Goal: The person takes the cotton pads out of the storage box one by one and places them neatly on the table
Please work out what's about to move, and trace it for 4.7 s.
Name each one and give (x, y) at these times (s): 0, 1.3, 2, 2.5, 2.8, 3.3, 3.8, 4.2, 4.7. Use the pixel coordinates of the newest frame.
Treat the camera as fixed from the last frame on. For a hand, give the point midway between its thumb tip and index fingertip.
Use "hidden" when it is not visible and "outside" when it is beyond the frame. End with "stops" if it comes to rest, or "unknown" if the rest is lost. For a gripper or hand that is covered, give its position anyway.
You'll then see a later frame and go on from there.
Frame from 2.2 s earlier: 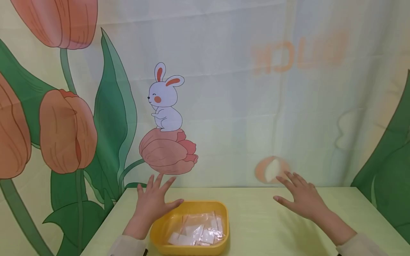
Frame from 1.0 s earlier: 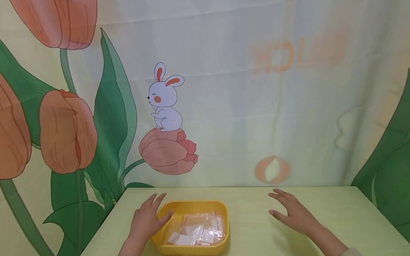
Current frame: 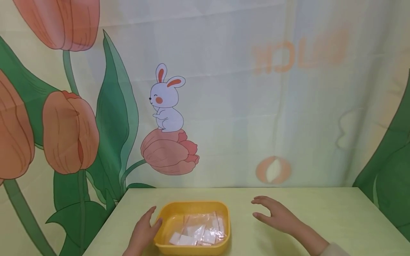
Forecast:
small clear zip bag with cotton pad: (195, 230) (195, 230) (195, 230) (195, 230) (195, 230) (195, 230) (195, 230) (192, 231) (187, 230)
right hand: (243, 199) (217, 192) (205, 187) (194, 193) (191, 199) (190, 203) (190, 211) (191, 217) (189, 212)

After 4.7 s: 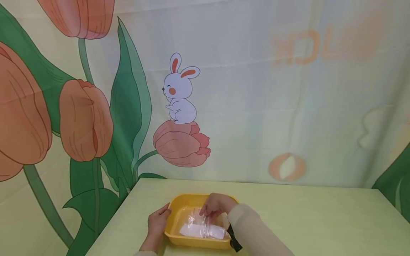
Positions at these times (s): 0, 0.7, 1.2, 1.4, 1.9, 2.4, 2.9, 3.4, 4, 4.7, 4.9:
small clear zip bag with cotton pad: (197, 223) (197, 218) (199, 215) (201, 212) (208, 209) (221, 200) (240, 200) (258, 205) (273, 222) (282, 236) (281, 237)
right hand: (199, 205) (199, 198) (201, 194) (203, 192) (213, 191) (226, 184) (242, 185) (258, 192) (272, 210) (279, 221) (280, 222)

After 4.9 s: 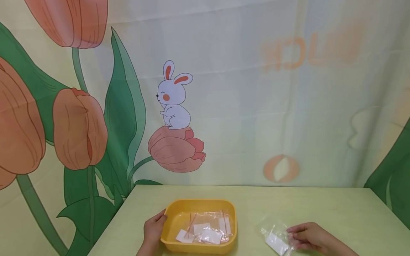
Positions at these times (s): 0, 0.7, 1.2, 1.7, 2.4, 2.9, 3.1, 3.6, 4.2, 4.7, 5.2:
right hand: (276, 223) (279, 224) (280, 225) (279, 223) (274, 208) (268, 194) (265, 187) (257, 178) (242, 175) (227, 175) (211, 178)

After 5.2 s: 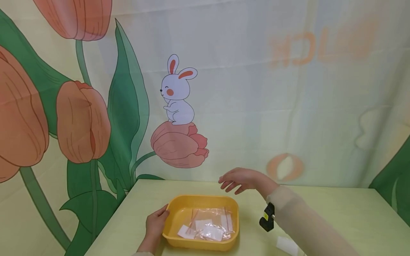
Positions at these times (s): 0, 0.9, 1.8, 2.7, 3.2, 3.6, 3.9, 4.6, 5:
larger clear zip bag with cotton pad: (211, 226) (211, 226) (211, 226) (211, 224) (210, 221) (211, 218) (208, 214) (207, 207) (213, 208)
right hand: (214, 176) (203, 184) (201, 196) (205, 204) (204, 201) (204, 198) (202, 193) (202, 188) (210, 187)

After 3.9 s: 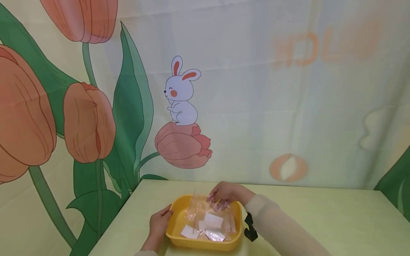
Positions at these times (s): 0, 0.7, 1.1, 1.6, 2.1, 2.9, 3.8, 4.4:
larger clear zip bag with cotton pad: (211, 214) (210, 208) (216, 209) (235, 215) (254, 226) (282, 233) (291, 237) (290, 237)
right hand: (205, 194) (206, 188) (213, 188) (230, 193) (247, 203) (274, 218) (286, 220) (286, 222)

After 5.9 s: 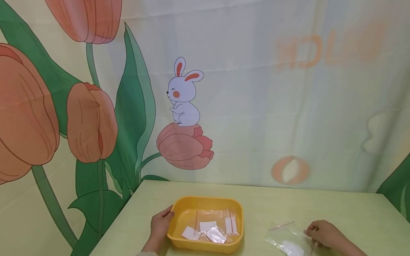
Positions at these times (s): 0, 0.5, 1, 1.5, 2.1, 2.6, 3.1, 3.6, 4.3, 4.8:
right hand: (289, 222) (290, 207) (280, 196) (260, 188) (239, 180) (222, 184) (208, 189) (203, 195) (201, 205) (206, 213)

